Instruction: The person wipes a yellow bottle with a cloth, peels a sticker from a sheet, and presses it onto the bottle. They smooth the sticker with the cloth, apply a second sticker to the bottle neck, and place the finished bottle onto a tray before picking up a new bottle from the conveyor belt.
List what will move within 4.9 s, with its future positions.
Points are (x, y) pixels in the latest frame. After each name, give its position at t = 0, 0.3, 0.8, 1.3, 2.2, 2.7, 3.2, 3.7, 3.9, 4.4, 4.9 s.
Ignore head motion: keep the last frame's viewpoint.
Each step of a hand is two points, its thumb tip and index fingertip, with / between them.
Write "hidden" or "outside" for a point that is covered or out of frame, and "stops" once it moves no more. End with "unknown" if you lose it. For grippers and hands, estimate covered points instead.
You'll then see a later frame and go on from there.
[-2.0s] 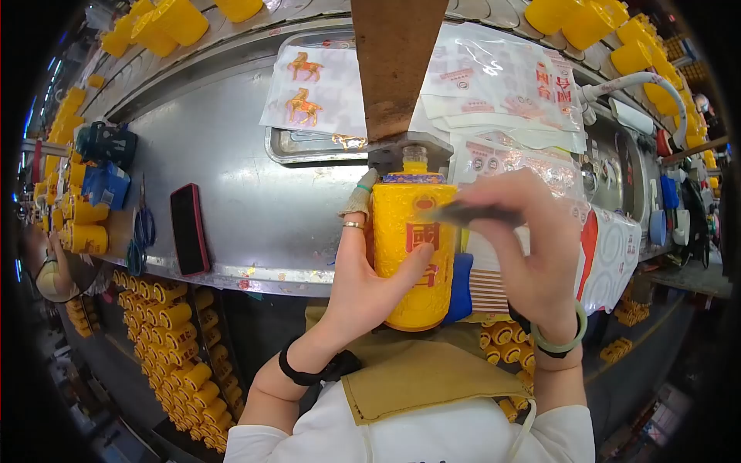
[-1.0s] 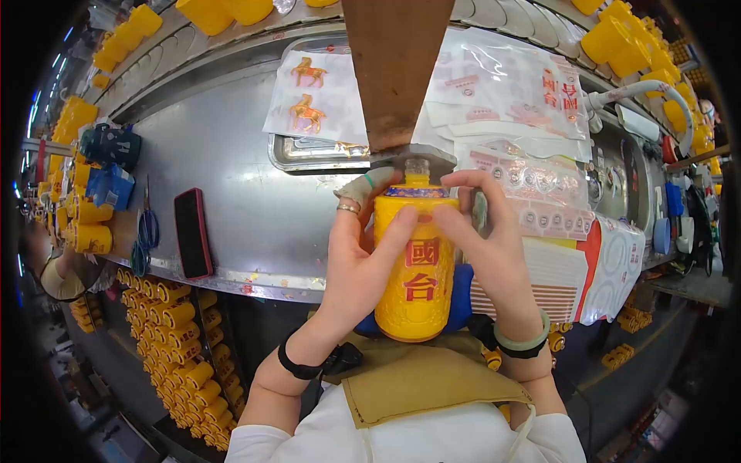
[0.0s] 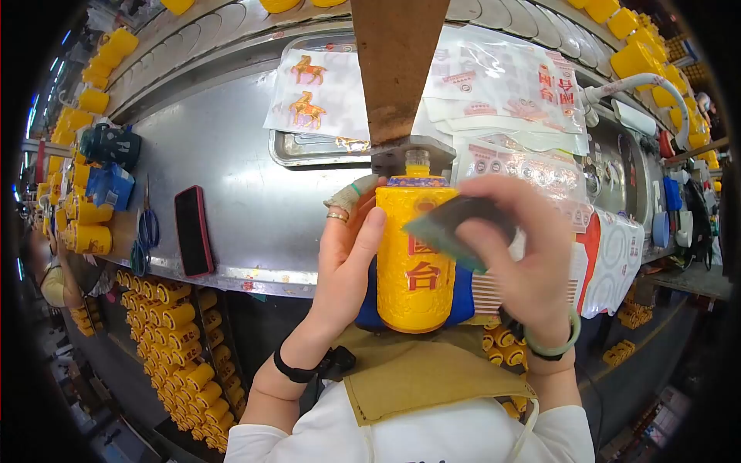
green and black scraper pad: (460, 228) (491, 219) (476, 249) (472, 255) (472, 255) (473, 256) (472, 255) (495, 235) (455, 263) (451, 304) (473, 238)
left hand: (375, 213)/(377, 180) (396, 226)/(380, 180) (406, 256)/(373, 192) (415, 275)/(374, 193) (412, 275)/(374, 193) unknown
right hand: (469, 223)/(467, 194) (483, 207)/(484, 172) (435, 269)/(457, 205) (429, 278)/(454, 203) unknown

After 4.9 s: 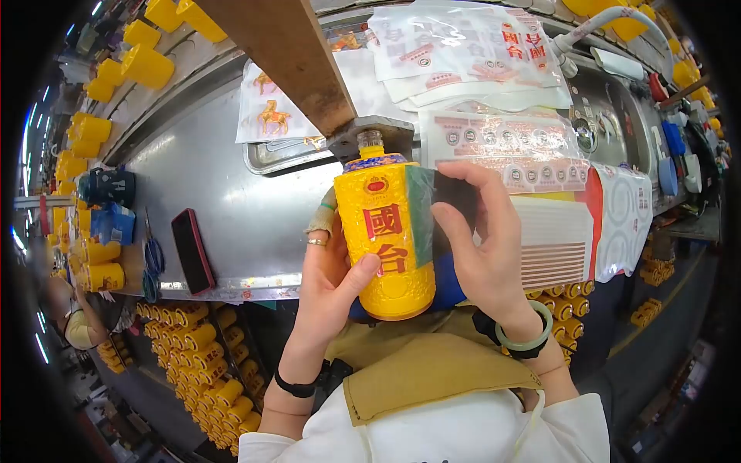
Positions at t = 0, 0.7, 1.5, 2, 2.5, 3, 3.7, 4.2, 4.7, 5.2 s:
green and black scraper pad: (438, 211) (443, 194) (434, 171) (381, 226) (390, 274) (468, 211) (438, 187) (362, 258) (485, 197) (451, 236)
left hand: (378, 258)/(345, 194) (368, 207)/(344, 156) (322, 207)/(328, 170) (281, 214)/(299, 177) (283, 221)/(302, 183) (372, 316)/(378, 229) (301, 321)/(317, 233) (242, 302)/(274, 219) (417, 338)/(407, 262) (422, 325)/(411, 275)
right hand: (440, 209)/(447, 176) (393, 206)/(408, 156) (446, 168)/(443, 121) (396, 281)/(363, 283) (405, 312)/(391, 318) (473, 202)/(474, 179) (458, 196)/(446, 185) (387, 298)/(353, 298) (495, 189)/(504, 152) (461, 235)/(452, 219)

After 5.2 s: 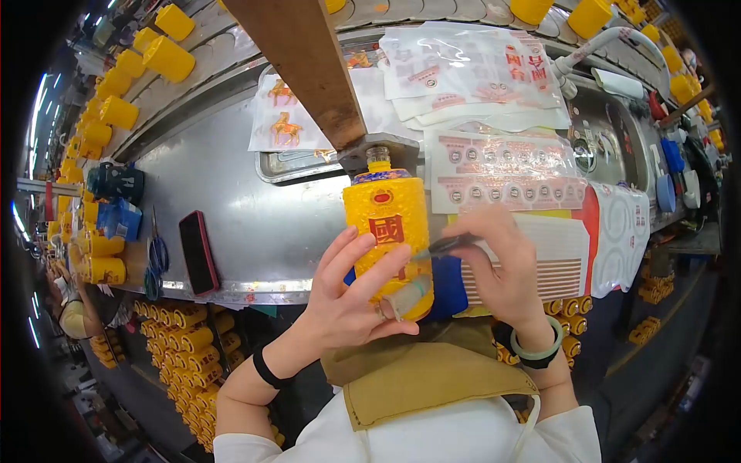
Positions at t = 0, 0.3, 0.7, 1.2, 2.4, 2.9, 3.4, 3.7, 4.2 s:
yellow bottle with red characters: (389, 241) (386, 251) (375, 250) (373, 248) (384, 245) (379, 244) (392, 243) stops
green and black scraper pad: (449, 245) (415, 271) (390, 120) (438, 233) (390, 275) (445, 255) (490, 237) hidden hidden
left hand: (420, 330)/(411, 283) (352, 329)/(326, 258) (282, 302)/(288, 227) (323, 241)/(340, 195) (343, 244)/(341, 200) (286, 240)/(317, 198) (292, 238)/(329, 201) (298, 244)/(332, 203) (296, 251)/(331, 208)
right hand: (459, 245)/(450, 230) (434, 306)/(421, 304) (406, 138)/(386, 105) (446, 213)/(452, 190) (426, 273)/(382, 247) (388, 315)/(357, 288) (484, 246)/(486, 215) (570, 182)/(567, 164) (570, 160)/(578, 172)

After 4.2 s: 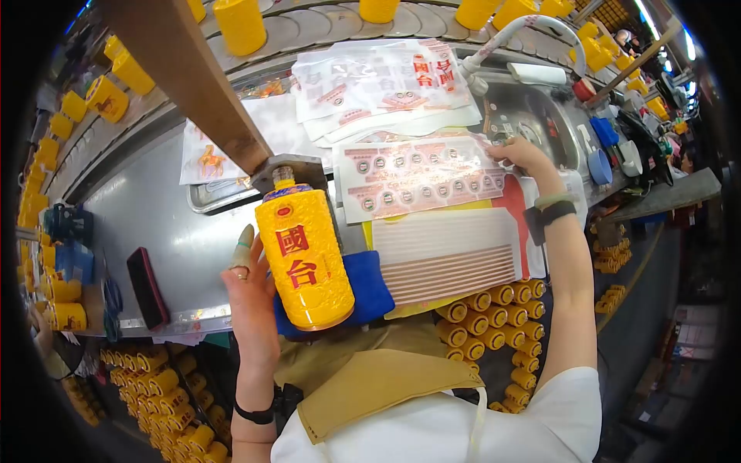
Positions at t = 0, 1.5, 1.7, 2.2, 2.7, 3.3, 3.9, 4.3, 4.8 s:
green and black scraper pad: hidden (361, 279) (362, 278) (361, 278) (364, 277) (363, 277) (323, 275) (304, 286) (373, 302)
left hand: (220, 269)/(249, 229) (314, 317)/(266, 258) (322, 322)/(266, 258) unknown
right hand: (486, 153)/(497, 163) (316, 295)/(335, 266) (317, 294)/(337, 267) (316, 291)/(336, 267) (321, 290)/(338, 264) (321, 292)/(337, 264) (340, 276)/(311, 252) (334, 279)/(304, 264) (379, 289)/(376, 270)

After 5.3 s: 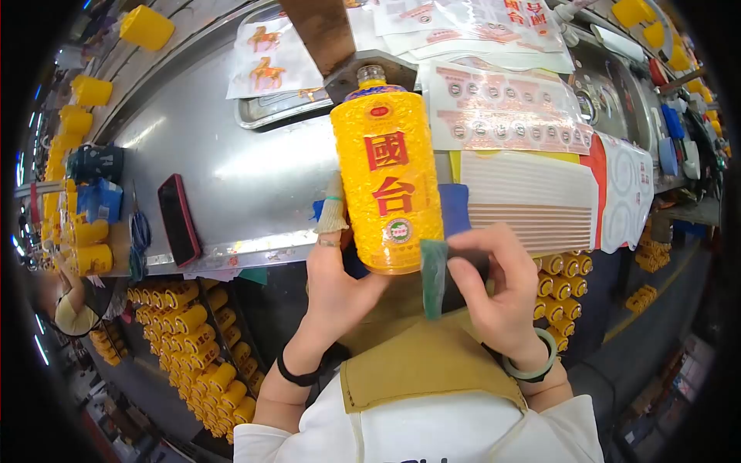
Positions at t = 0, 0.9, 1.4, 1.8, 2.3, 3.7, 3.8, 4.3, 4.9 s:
green and black scraper pad: (449, 278) (450, 278) (478, 242) (488, 208) (418, 297) (487, 191) (477, 192) (413, 276) (424, 310)
small round emblem sticker: (398, 230) (434, 220) (405, 229) (406, 229) (420, 225) hidden hidden (402, 229) (397, 230)
left hand: (404, 262)/(359, 190) (399, 259)/(339, 194) (400, 271)/(387, 240) (401, 242)/(377, 191) (408, 256)/(332, 182) (408, 221)/(344, 134) (401, 207)/(340, 131) (267, 232)/(315, 161) (392, 254)/(371, 218)
right hand: (459, 258)/(461, 240) (452, 265)/(454, 250) (487, 223)/(487, 207) (481, 218)/(481, 171) (432, 321)/(409, 332) (487, 195)/(506, 163) (470, 205)/(485, 170) (426, 310)/(399, 314) (450, 317)/(439, 319)

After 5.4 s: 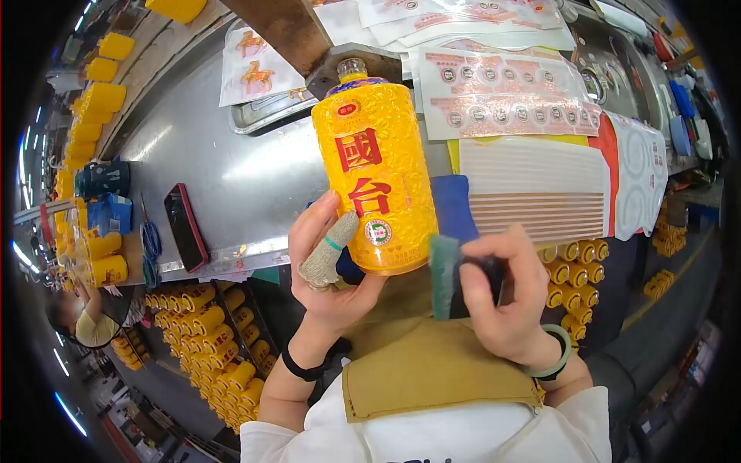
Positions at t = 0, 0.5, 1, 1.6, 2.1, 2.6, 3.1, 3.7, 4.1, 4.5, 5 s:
green and black scraper pad: (461, 279) (447, 286) (459, 283) (438, 291) (448, 286) (370, 245) (385, 281) (510, 60) (531, 121) (465, 60) hidden
small round emblem sticker: (379, 231) (378, 233) (381, 232) (405, 229) (423, 219) (399, 227) (379, 234) hidden hidden hidden hidden
left hand: (386, 254)/(348, 212) (396, 250)/(322, 193) (399, 251)/(327, 188) (388, 249)/(337, 194) (383, 250)/(337, 198) (384, 254)/(335, 200) (384, 251)/(337, 195) (415, 255)/(293, 181) (423, 251)/(330, 173) (415, 248)/(320, 174) (408, 258)/(334, 182)
right hand: (465, 268)/(470, 248) (447, 276)/(452, 253) (458, 273)/(459, 254) (441, 279)/(440, 263) (449, 274)/(450, 256) (396, 243)/(346, 205) (418, 292)/(390, 308) (513, 61)/(531, 26) (506, 119)/(500, 75) (449, 61)/(413, 42) (321, 75)/(272, 80)

